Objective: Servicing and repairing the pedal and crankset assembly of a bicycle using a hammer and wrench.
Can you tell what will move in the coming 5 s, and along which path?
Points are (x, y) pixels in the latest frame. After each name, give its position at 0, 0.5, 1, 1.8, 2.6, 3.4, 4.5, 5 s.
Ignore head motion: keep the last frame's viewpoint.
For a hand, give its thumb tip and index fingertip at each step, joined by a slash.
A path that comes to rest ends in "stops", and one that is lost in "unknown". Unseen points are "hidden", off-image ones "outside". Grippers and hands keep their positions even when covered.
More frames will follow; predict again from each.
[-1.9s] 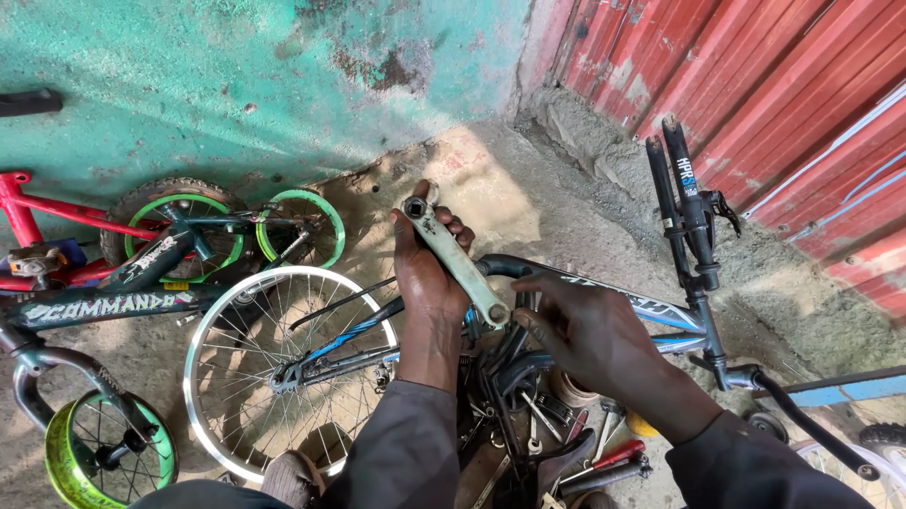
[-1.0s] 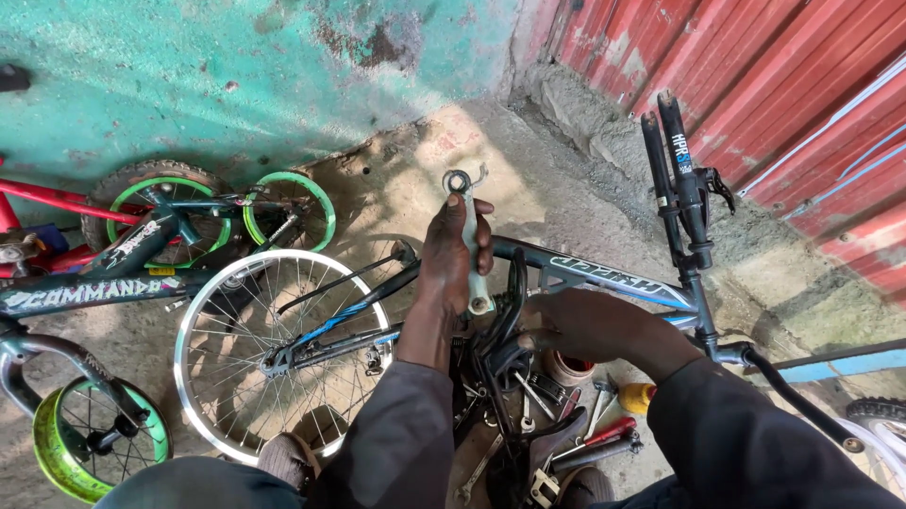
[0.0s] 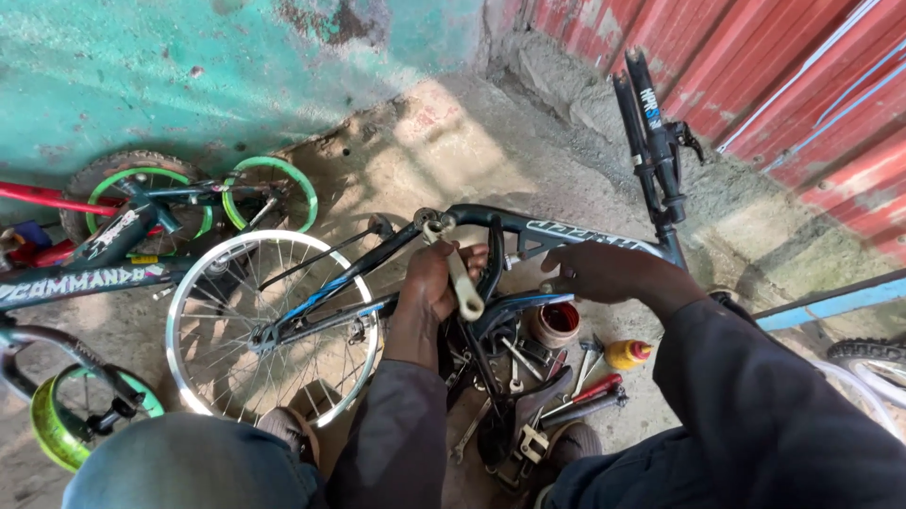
silver crank arm: (453, 269) (429, 310) (445, 297) (413, 342) (401, 377) (444, 375) (404, 346) (406, 350)
black rag: hidden hidden (416, 314) (416, 314) (416, 314) (460, 325) (497, 473) (455, 489)
left hand: (447, 242)/(456, 241) (435, 293)/(443, 296) (456, 293)/(458, 294) (425, 357)/(409, 354) (422, 399)/(414, 404) (450, 363)/(455, 370) (413, 348)/(398, 350) (413, 357)/(395, 363)
right hand: (558, 285)/(549, 272) (548, 285)/(540, 275) (540, 289)/(534, 279) (516, 305)/(522, 296) (508, 307)/(513, 295) (475, 325)/(477, 311) (492, 441)/(492, 440) (447, 404)/(447, 399)

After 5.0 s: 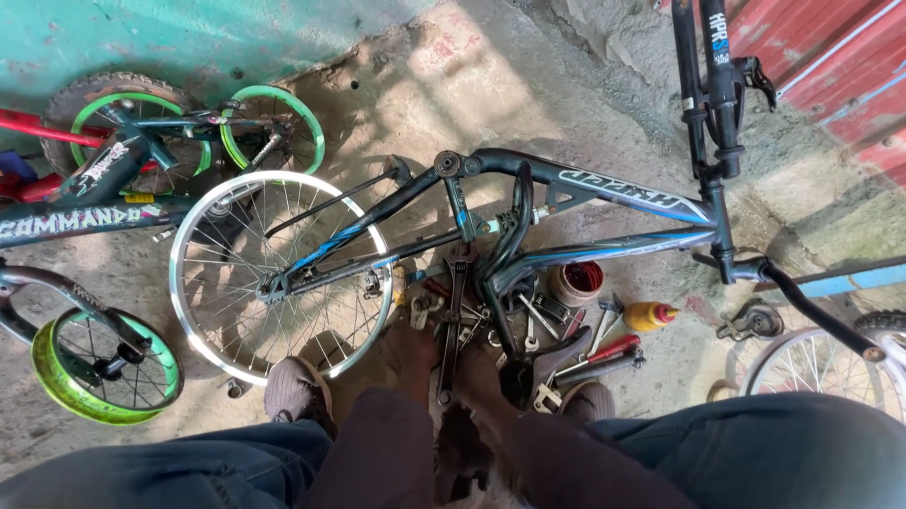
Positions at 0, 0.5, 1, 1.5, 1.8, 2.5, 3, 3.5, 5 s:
silver crank arm: (422, 312) (424, 325) (425, 317) (443, 292) (459, 309) (455, 287) (459, 283) (455, 313) (448, 309)
thin metal punch: hidden hidden hidden (484, 303) (491, 286) (490, 280) (476, 287) (459, 315) hidden
left hand: (429, 321)/(409, 326) (441, 329)/(426, 330) (434, 308)/(421, 314) (433, 299)/(459, 296) (446, 292)/(471, 307) (440, 282)/(448, 270) (441, 264)/(450, 255) (431, 295)/(437, 286) (443, 303)/(453, 292)
right hand: (463, 370)/(463, 364) (455, 334)/(464, 346) (469, 327)/(475, 337) (504, 290)/(492, 293) (513, 272)/(499, 269) (514, 261)/(492, 259) (486, 278)/(470, 274) (469, 303)/(455, 299) (474, 300)/(463, 299)

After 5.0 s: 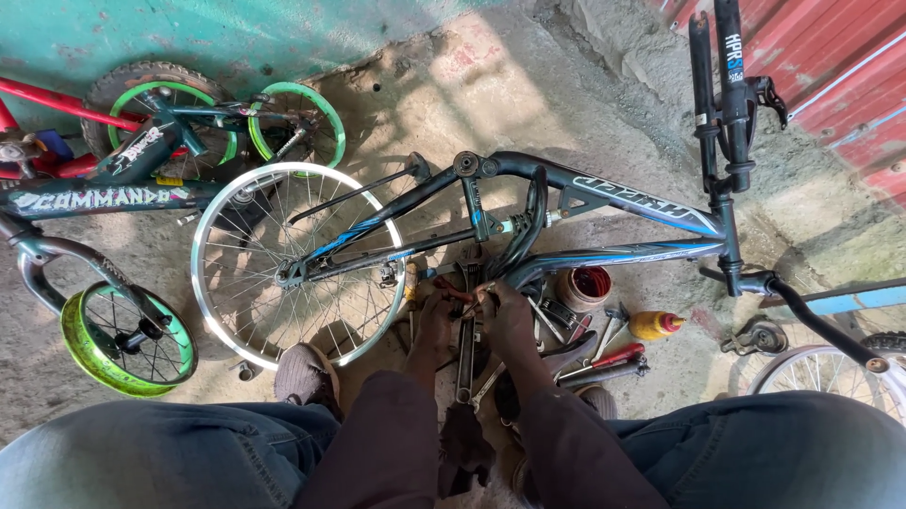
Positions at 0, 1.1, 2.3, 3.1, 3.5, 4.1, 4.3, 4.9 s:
silver crank arm: (460, 301) (461, 304) (443, 291) hidden hidden hidden hidden hidden
ball-peen hammer with metal handle: hidden hidden (454, 353) (519, 327) (519, 321) (475, 293) (481, 269) (485, 279)
left hand: (455, 294)/(466, 285) (465, 301)/(467, 288) (445, 288)/(452, 286) (453, 282)/(459, 287) (445, 272)/(455, 274) (442, 275)/(452, 277) stops
right hand: (488, 290)/(477, 289) (482, 295)/(473, 291) (440, 352)/(444, 358) (521, 322)/(504, 339) (511, 322)/(509, 326) (475, 321)/(490, 273) (474, 307)/(488, 254) (475, 308)/(490, 274)

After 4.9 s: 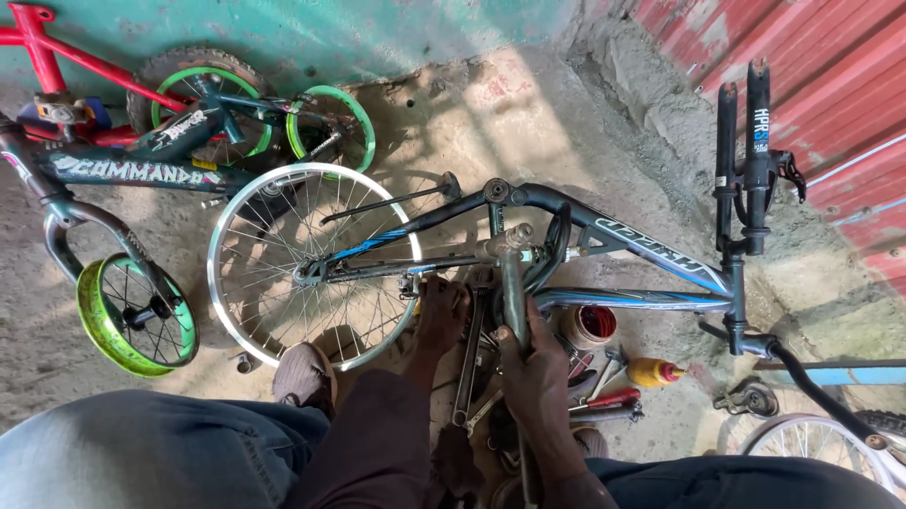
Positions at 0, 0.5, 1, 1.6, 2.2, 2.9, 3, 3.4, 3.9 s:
silver crank arm: hidden hidden hidden (464, 318) (463, 325) (449, 308) (452, 309) (455, 313) (481, 301)
ball-peen hammer with metal handle: (515, 308) (500, 298) (513, 287) (519, 283) (530, 282) (525, 286) (526, 286) (520, 286) (541, 266)
left hand: (465, 300)/(465, 294) (478, 316)/(474, 315) (457, 314)/(443, 295) (457, 299)/(452, 280) (452, 300)/(458, 299) (453, 310)/(443, 302) (455, 314)/(446, 303) (466, 319)/(451, 305) (496, 309)/(483, 292)
right hand: (503, 335)/(520, 305) (481, 304)/(489, 309) (498, 296)/(500, 289) (504, 296)/(506, 289) (505, 292)/(504, 297) (508, 296)/(504, 299) (508, 297)/(503, 301) (502, 302)/(500, 300) (517, 277)/(520, 280)

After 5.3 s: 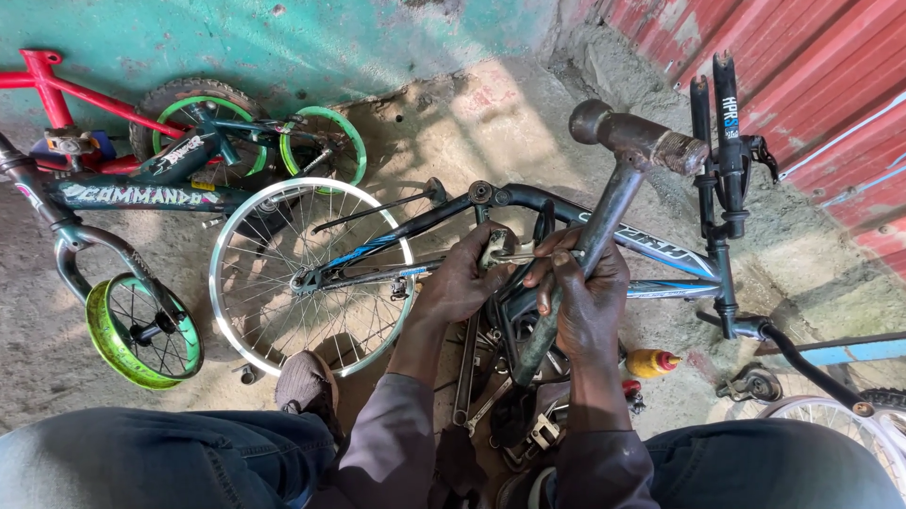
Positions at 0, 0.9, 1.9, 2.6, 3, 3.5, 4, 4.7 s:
ball-peen hammer with metal handle: (597, 226) (626, 230) (585, 238) (473, 293) (456, 291) (476, 288) (469, 296) (492, 286)
left hand: (512, 264)/(513, 247) (492, 268)/(511, 245) (502, 273)/(508, 248) (477, 320)/(477, 295) (465, 327)/(470, 314) (459, 291)/(461, 293) (484, 320)/(488, 305) (448, 292)/(460, 305)
right hand: (562, 246)/(562, 251) (574, 252)/(582, 262) (545, 257)/(545, 266) (463, 316)/(460, 313) (454, 314)/(448, 305) (463, 309)/(470, 311) (454, 315)/(469, 309) (477, 295)/(476, 301)

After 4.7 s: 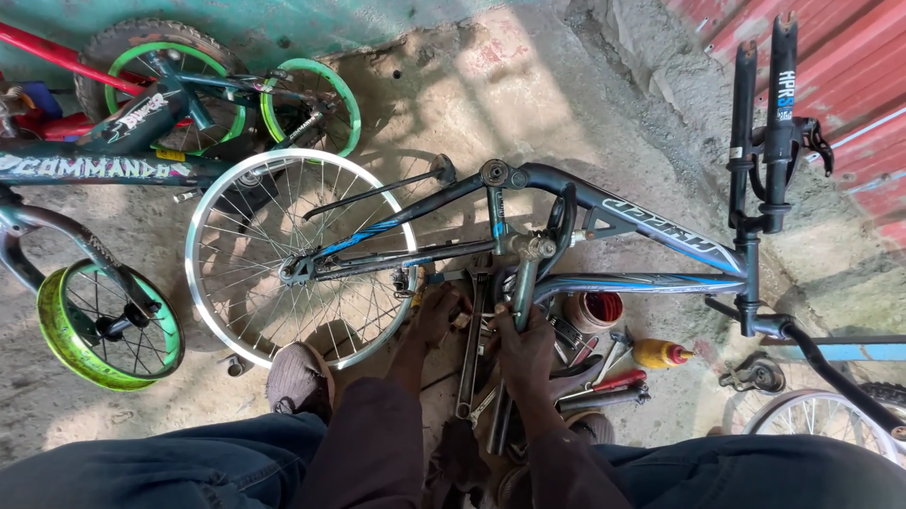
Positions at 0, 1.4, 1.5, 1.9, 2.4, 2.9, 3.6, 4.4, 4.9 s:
ball-peen hammer with metal handle: (521, 297) (487, 309) (489, 307) (501, 314) (513, 321) (521, 370) (508, 348) (493, 336) (484, 336)
left hand: (458, 286)/(470, 300) (463, 302)/(451, 324) (460, 297)/(457, 317) (455, 312)/(470, 317) (485, 345)/(483, 351) (469, 331)/(471, 335) (460, 320)/(463, 329) stops
right hand: (503, 307)/(500, 313) (472, 322)/(472, 325) (475, 323)/(475, 324) (487, 331)/(484, 331) (505, 333)/(495, 338) (524, 381)/(504, 388) (498, 391)/(503, 403) (494, 369)/(504, 372) (487, 372)/(499, 368)

